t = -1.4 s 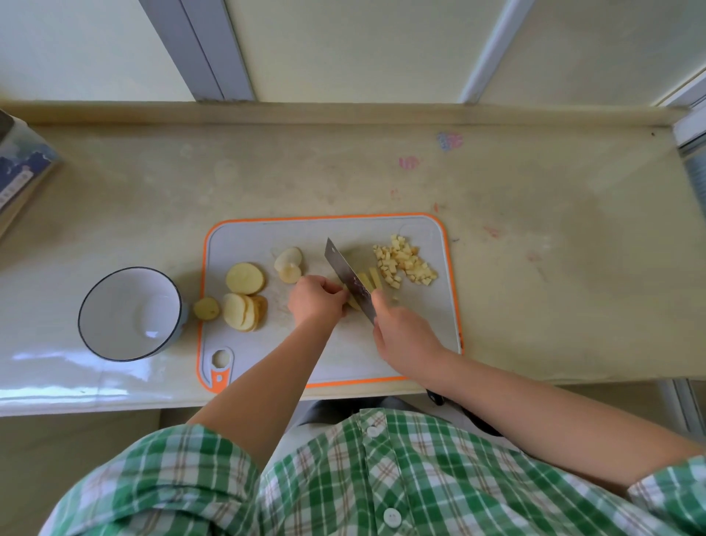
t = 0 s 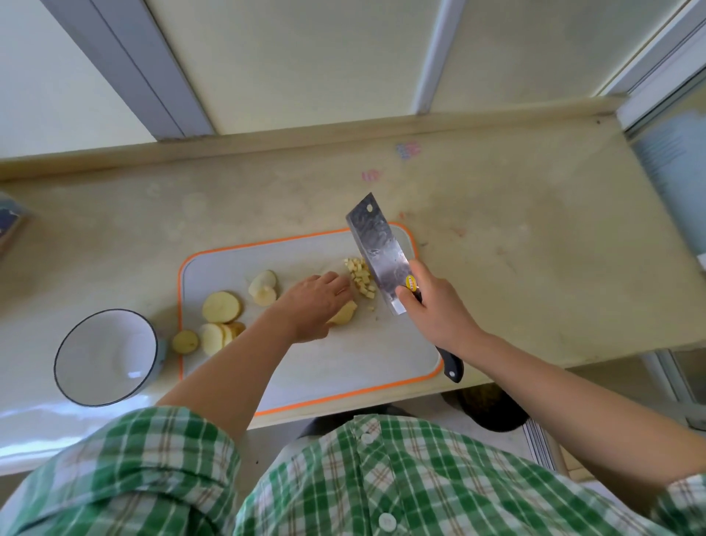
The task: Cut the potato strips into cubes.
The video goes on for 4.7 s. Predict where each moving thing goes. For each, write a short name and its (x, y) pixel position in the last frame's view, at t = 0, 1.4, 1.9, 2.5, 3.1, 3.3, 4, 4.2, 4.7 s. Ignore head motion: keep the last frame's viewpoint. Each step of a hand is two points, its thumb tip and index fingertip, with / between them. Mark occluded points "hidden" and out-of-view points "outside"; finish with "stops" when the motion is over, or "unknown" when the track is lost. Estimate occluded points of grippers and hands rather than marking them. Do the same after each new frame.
steel cleaver with black handle: (387, 263) (334, 293) (332, 296) (334, 288) (327, 299) (327, 300) (325, 300) stops
bunch of potato strips: (342, 311) (326, 310) (325, 309) (320, 310) (319, 312) (317, 312) (316, 312) (316, 313) (320, 309)
left hand: (329, 317)/(352, 288) (329, 321)/(318, 301) (331, 318)/(321, 293) (327, 321)/(306, 295) (324, 322)/(310, 302) stops
right hand: (401, 285)/(412, 284) (357, 312)/(353, 303) (356, 324)/(352, 315) (358, 309)/(363, 311) (349, 328)/(346, 318) (349, 330)/(345, 309) (347, 322)/(348, 321) (346, 325)/(344, 319) (343, 330)/(340, 313)

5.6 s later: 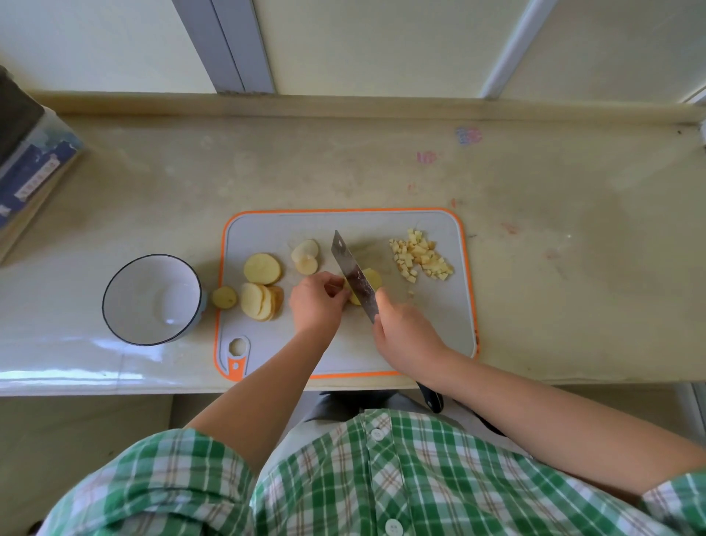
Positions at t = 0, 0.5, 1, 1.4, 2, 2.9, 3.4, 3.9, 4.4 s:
steel cleaver with black handle: (359, 282) (356, 281) (358, 293) (399, 281) (382, 283) (355, 268) (363, 268) (404, 265) (402, 281)
uneven stack of potato slices: (256, 301) (256, 301) (256, 301) (256, 301) (256, 301) (257, 306) (261, 305) (365, 298) (370, 297)
left hand: (345, 290)/(343, 284) (347, 289)/(345, 285) (315, 276)/(314, 276) (320, 280)/(324, 276) (302, 278)/(298, 266) (278, 315)/(253, 280) (276, 316)/(253, 285) (339, 300)/(373, 275) (359, 312)/(365, 282)
right hand: (378, 312)/(374, 295) (376, 313)/(374, 292) (378, 320)/(381, 316) (419, 302)/(423, 295) (402, 301)/(409, 302) (371, 284)/(383, 285) (382, 286)/(392, 286) (421, 287)/(432, 293) (420, 302)/(428, 301)

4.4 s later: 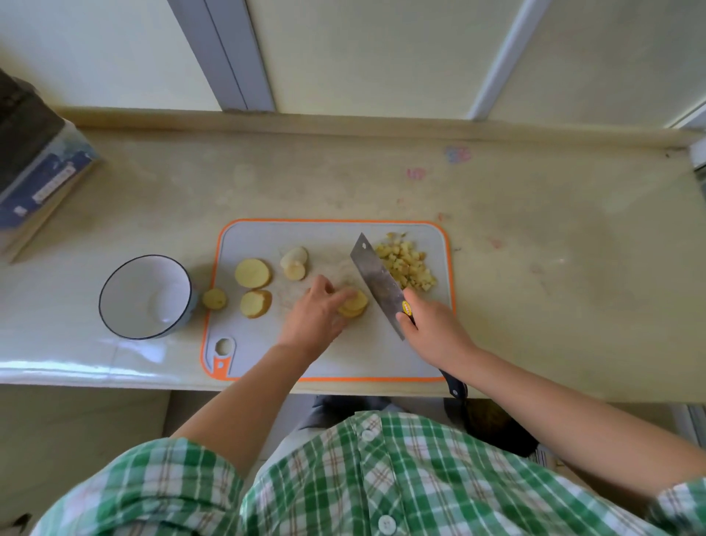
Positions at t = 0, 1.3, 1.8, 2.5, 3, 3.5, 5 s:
steel cleaver with black handle: (384, 288) (378, 292) (377, 290) (370, 289) stops
left hand: (342, 318)/(349, 290) (360, 312)/(347, 281) (354, 315)/(352, 287) (362, 311)/(349, 290) (362, 309)/(351, 292) (364, 308)/(351, 293) (347, 301)/(340, 302)
right hand: (400, 309)/(408, 309) (397, 319)/(396, 307) (395, 316)/(398, 308) (391, 312)/(393, 306) (388, 315)/(387, 305) stops

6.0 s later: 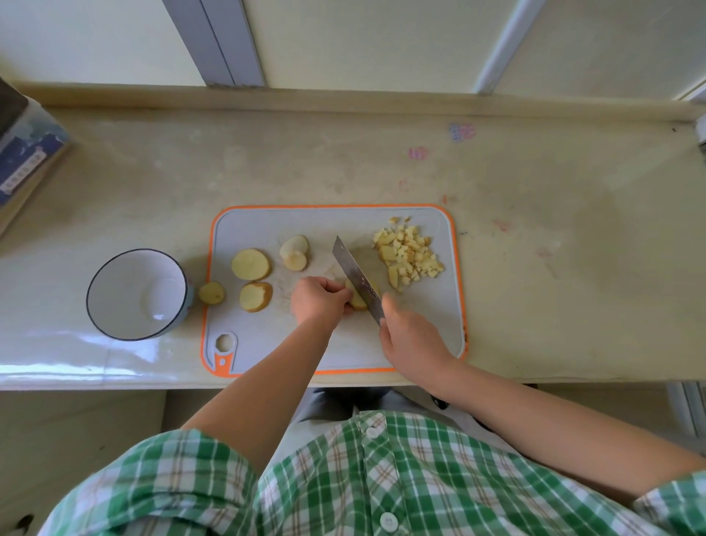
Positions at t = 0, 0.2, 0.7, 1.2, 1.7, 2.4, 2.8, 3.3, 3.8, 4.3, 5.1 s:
steel cleaver with black handle: (362, 284) (362, 279) (362, 287) (358, 286) (363, 274) (403, 264) (370, 281) (399, 266) (389, 267) (396, 267) (379, 267)
uneven stack of potato slices: (357, 295) (356, 296) (356, 296) (357, 295) (355, 293) (363, 294) (335, 291) (360, 280) stops
left hand: (349, 293)/(347, 295) (348, 290)/(347, 294) (347, 299)/(346, 303) (346, 297)/(347, 303) (349, 293)/(345, 303) (356, 309)/(360, 278) (344, 301)/(324, 273) (368, 289)/(349, 262) (353, 294)/(338, 277) (357, 289)/(347, 281) (365, 288)/(354, 277)
right hand: (386, 318)/(382, 292) (382, 311)/(381, 293) (387, 313)/(391, 313) (382, 319)/(379, 312) (383, 301)/(386, 293) (419, 290)/(429, 294) (389, 304)/(395, 302) (417, 290)/(418, 280) (408, 293)/(411, 290) (414, 292)/(428, 297) (402, 291)/(409, 292)

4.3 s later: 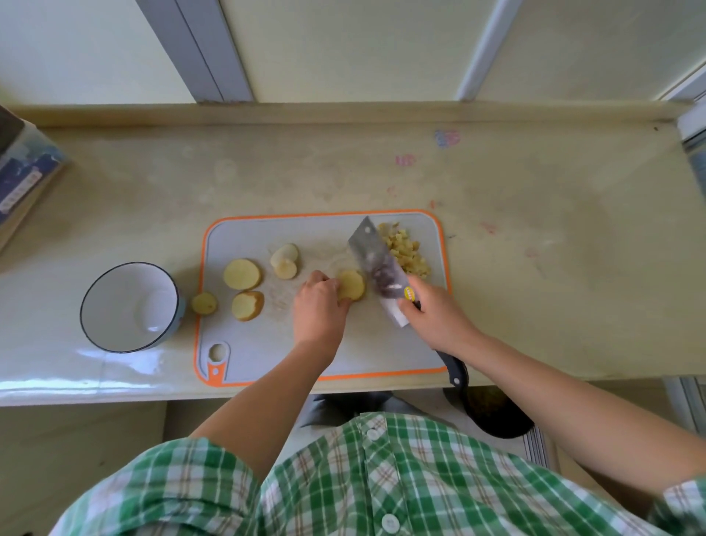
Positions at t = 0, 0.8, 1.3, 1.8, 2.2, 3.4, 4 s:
steel cleaver with black handle: (384, 272) (366, 273) (361, 273) (362, 273) (361, 268) (355, 265) (351, 276)
right hand: (403, 296)/(416, 301) (390, 296)/(396, 296) (382, 302)/(380, 303) (381, 303)/(380, 290) (382, 291)/(391, 292) (374, 290)/(379, 293) (372, 302)/(372, 302)

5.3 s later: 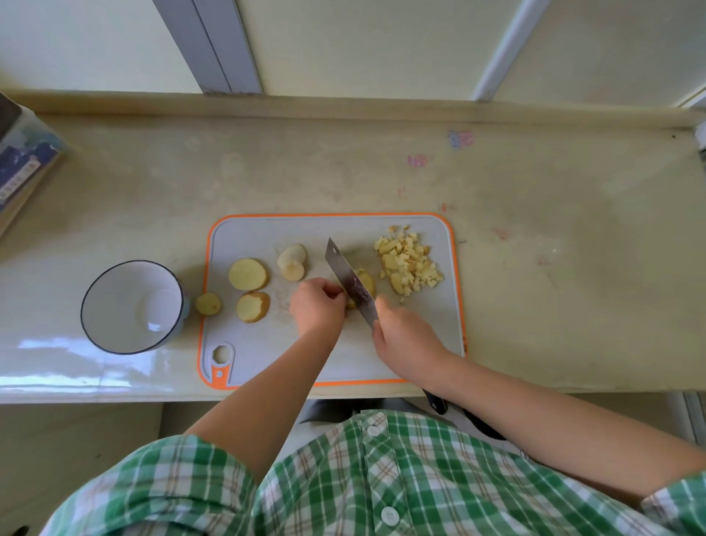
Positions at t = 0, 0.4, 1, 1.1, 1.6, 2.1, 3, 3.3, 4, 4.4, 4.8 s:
steel cleaver with black handle: (355, 286) (354, 283) (382, 292) (389, 285) (377, 280) (361, 283) (373, 266) (393, 270) (381, 285) (386, 272) (375, 282)
large round potato slice: (248, 274) (248, 274) (248, 274) (248, 274) (248, 274) (248, 275) (261, 257) (348, 291) (354, 294) stops
left hand: (340, 296)/(345, 294) (342, 293)/(345, 295) (302, 276)/(307, 288) (303, 277)/(308, 292) (288, 277)/(292, 289) (266, 283)/(257, 275) (280, 265)/(263, 240) (348, 311)/(353, 272) (363, 309)/(347, 275) (348, 295)/(340, 289) (347, 295)/(337, 290)
right hand: (378, 319)/(376, 313) (376, 311)/(378, 305) (402, 312)/(408, 312) (409, 304)/(416, 307) (394, 301)/(405, 309) (382, 300)/(395, 306) (390, 287)/(404, 298) (406, 293)/(420, 304) (402, 313)/(401, 301) (406, 297)/(408, 296) (397, 308)/(399, 309)

